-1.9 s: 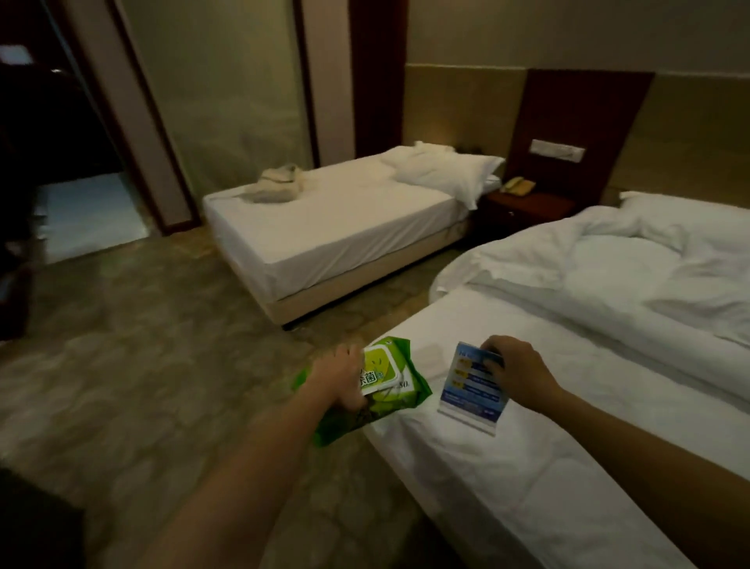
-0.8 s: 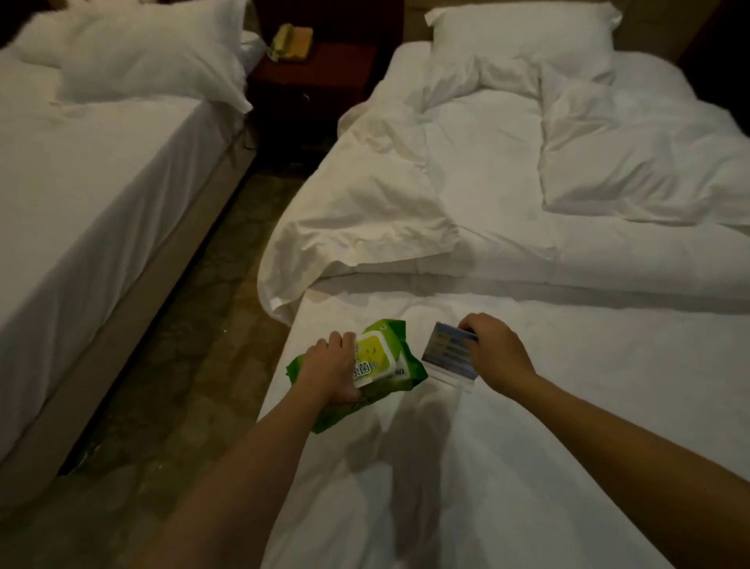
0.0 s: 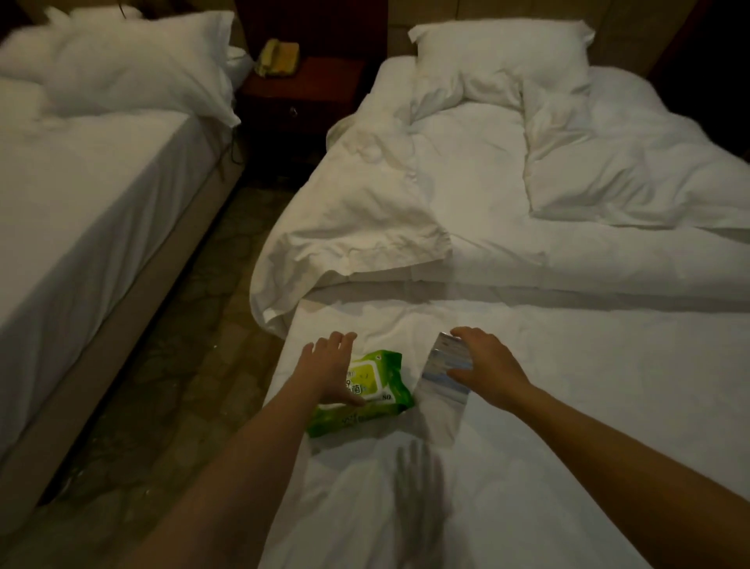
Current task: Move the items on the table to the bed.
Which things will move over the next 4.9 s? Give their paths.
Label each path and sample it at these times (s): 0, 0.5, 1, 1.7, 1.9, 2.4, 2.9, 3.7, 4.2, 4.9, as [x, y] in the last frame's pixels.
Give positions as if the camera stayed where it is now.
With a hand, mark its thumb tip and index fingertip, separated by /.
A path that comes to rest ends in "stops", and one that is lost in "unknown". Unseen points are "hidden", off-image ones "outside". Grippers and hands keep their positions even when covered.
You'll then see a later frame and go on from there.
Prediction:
green wet wipes pack: [357, 391] [349, 458] hidden hidden hidden hidden hidden hidden hidden hidden
blue acrylic sign stands: [444, 368] [456, 391] [456, 391] hidden hidden hidden hidden hidden hidden hidden
left hand: [368, 402]/[352, 328] [398, 445]/[388, 338] outside/[631, 507] unknown
right hand: [445, 369]/[451, 329] [512, 444]/[521, 375] outside unknown

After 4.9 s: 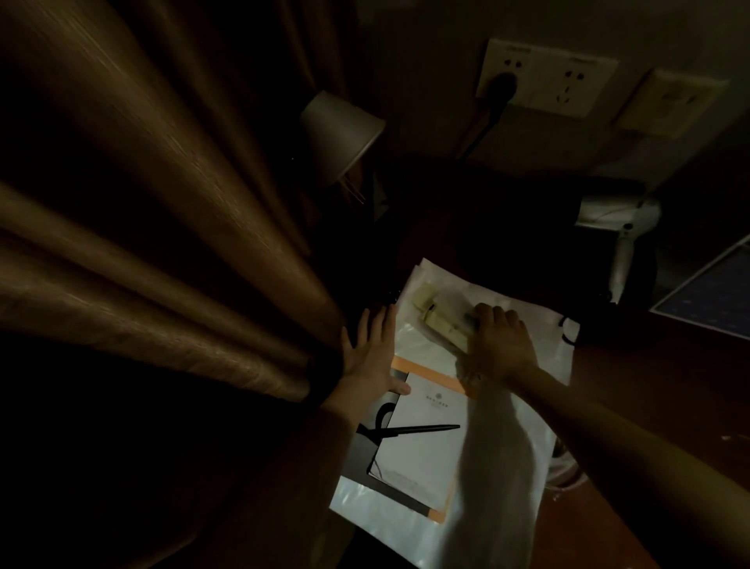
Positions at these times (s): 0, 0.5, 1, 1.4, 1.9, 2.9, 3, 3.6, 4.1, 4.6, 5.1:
black and orange notepad holder with pen: [414, 439] [414, 439] [414, 439] [407, 436] [411, 433] [391, 427] [392, 429] [391, 429] [394, 432] [411, 440] [414, 440]
pale yellow toiletry packets: [457, 333] [470, 318] [493, 364] [491, 404] [502, 400] [500, 396] [499, 396] [493, 396] [474, 399] [486, 392] [484, 397]
left hand: [408, 387]/[389, 302] [409, 387]/[389, 301] [415, 383]/[395, 326] [426, 438]/[409, 410] [422, 423]/[405, 413] [445, 460]/[384, 387] [448, 465]/[388, 388] [441, 460]/[384, 381] [422, 436]/[340, 367] [424, 436]/[349, 384] [410, 432]/[349, 389]
right hand: [462, 340]/[475, 312] [485, 335]/[496, 302] [481, 375]/[516, 354] [474, 427]/[511, 395] [499, 421]/[529, 398] [496, 422]/[528, 396] [492, 418]/[527, 396] [496, 416]/[524, 395] [462, 420]/[501, 388] [494, 414]/[514, 392] [495, 414]/[513, 393]

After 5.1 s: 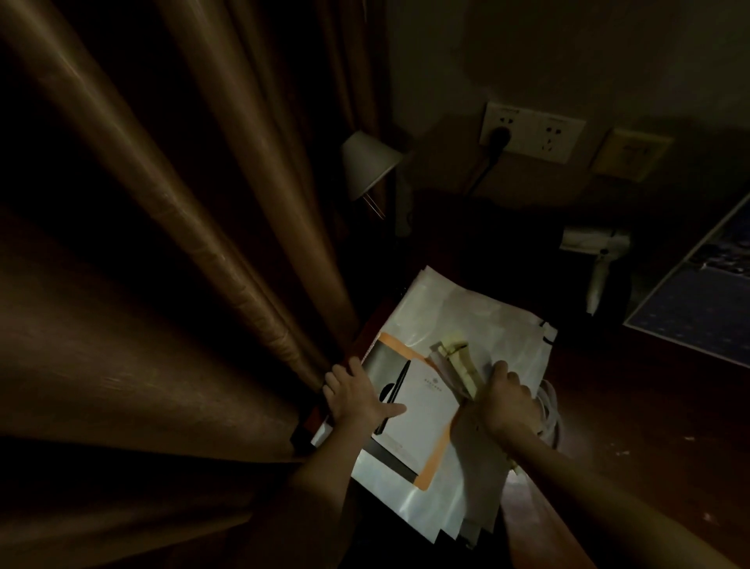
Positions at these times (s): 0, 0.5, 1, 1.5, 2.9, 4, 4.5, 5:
black and orange notepad holder with pen: [405, 409] [407, 412] [406, 416] [405, 368] outside hidden hidden hidden
pale yellow toiletry packets: [468, 375] [465, 374] [463, 376] [488, 341] hidden hidden hidden hidden
left hand: [403, 402]/[355, 361] [399, 402]/[362, 365] [399, 408]/[372, 375] [394, 371]/[374, 338] unknown
right hand: [475, 391]/[492, 374] [473, 393]/[490, 373] [469, 395]/[488, 374] [491, 365]/[513, 344] unknown

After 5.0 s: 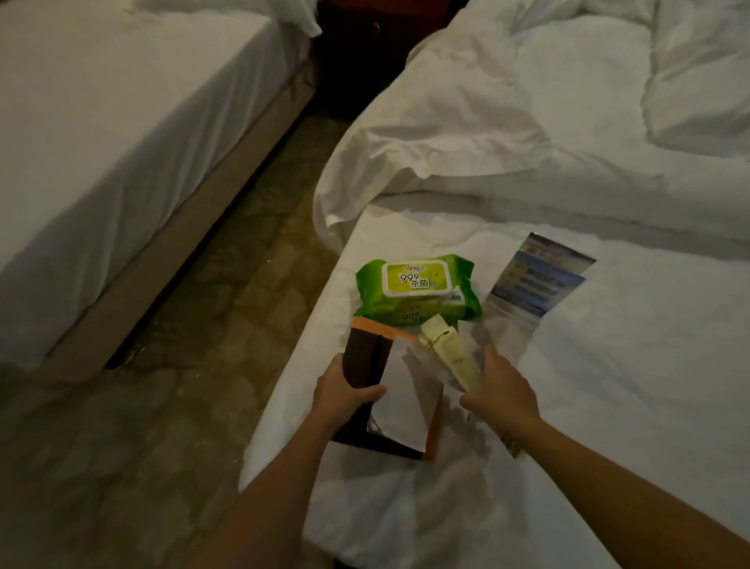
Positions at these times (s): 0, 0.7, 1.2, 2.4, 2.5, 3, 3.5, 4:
black and orange notepad holder with pen: [391, 389] [383, 396] [383, 460] hidden hidden hidden hidden hidden
pale yellow toiletry packets: [461, 365] [448, 388] [465, 460] hidden hidden hidden hidden hidden
left hand: [385, 387]/[359, 363] [381, 375]/[370, 314] [440, 393]/[456, 293] unknown
right hand: [455, 397]/[475, 361] [446, 409]/[471, 341] [553, 455]/[586, 350] unknown

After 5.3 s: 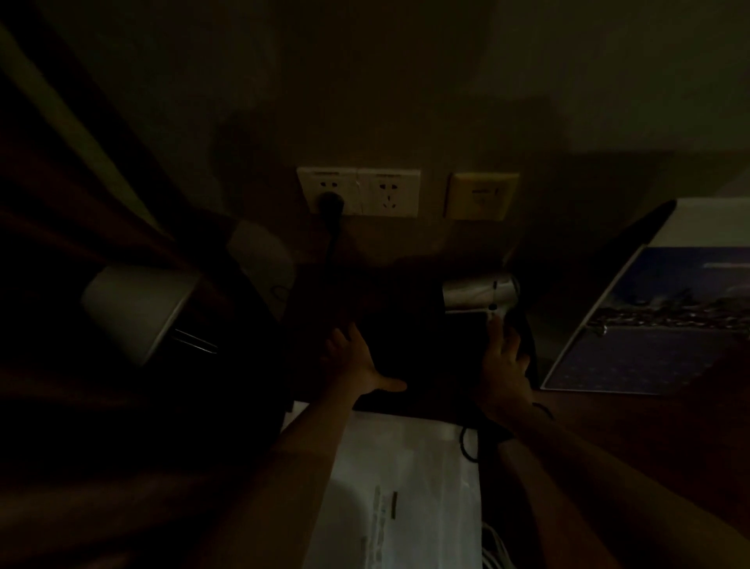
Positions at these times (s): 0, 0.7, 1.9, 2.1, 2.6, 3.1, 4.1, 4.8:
round black kettle base: [387, 358] [387, 358] [387, 358] [387, 358] [387, 358] [405, 363] [391, 349] [331, 430]
left hand: [402, 382]/[349, 319] [405, 362]/[403, 297] [367, 321]/[368, 294] [370, 322]/[363, 299] [415, 385]/[395, 309] [419, 385]/[396, 323] [401, 362]/[377, 299] [388, 386]/[328, 271]
right hand: [456, 372]/[496, 317] [455, 373]/[498, 320] [445, 377]/[498, 319] [445, 372]/[498, 319] [443, 379]/[498, 320] [444, 381]/[498, 321] [458, 361]/[499, 323] [467, 409]/[522, 336]

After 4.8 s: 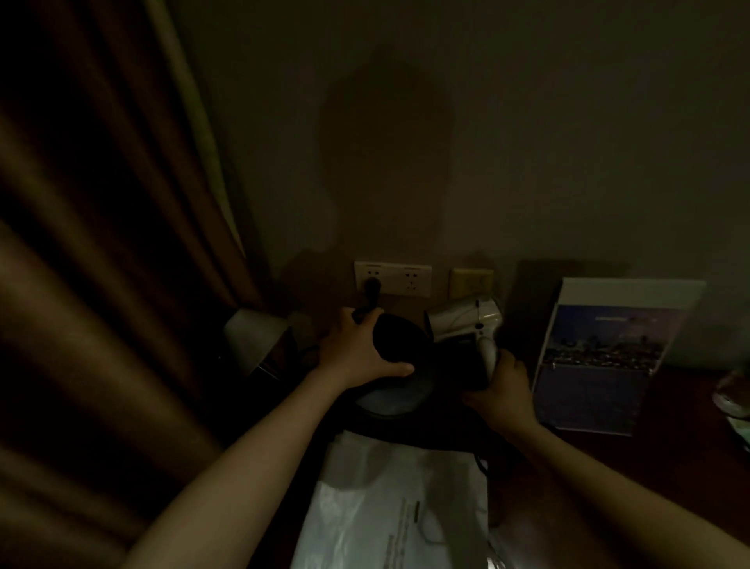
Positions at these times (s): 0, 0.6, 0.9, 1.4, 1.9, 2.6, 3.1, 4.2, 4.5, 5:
round black kettle base: [388, 365] [414, 561] outside hidden hidden hidden hidden hidden hidden hidden
silver hair dryer: [471, 325] [555, 384] [645, 515] hidden hidden hidden hidden hidden hidden hidden
left hand: [412, 367]/[379, 309] [457, 496]/[403, 368] outside/[404, 517] unknown
right hand: [459, 394]/[492, 353] [538, 523]/[593, 455] outside unknown

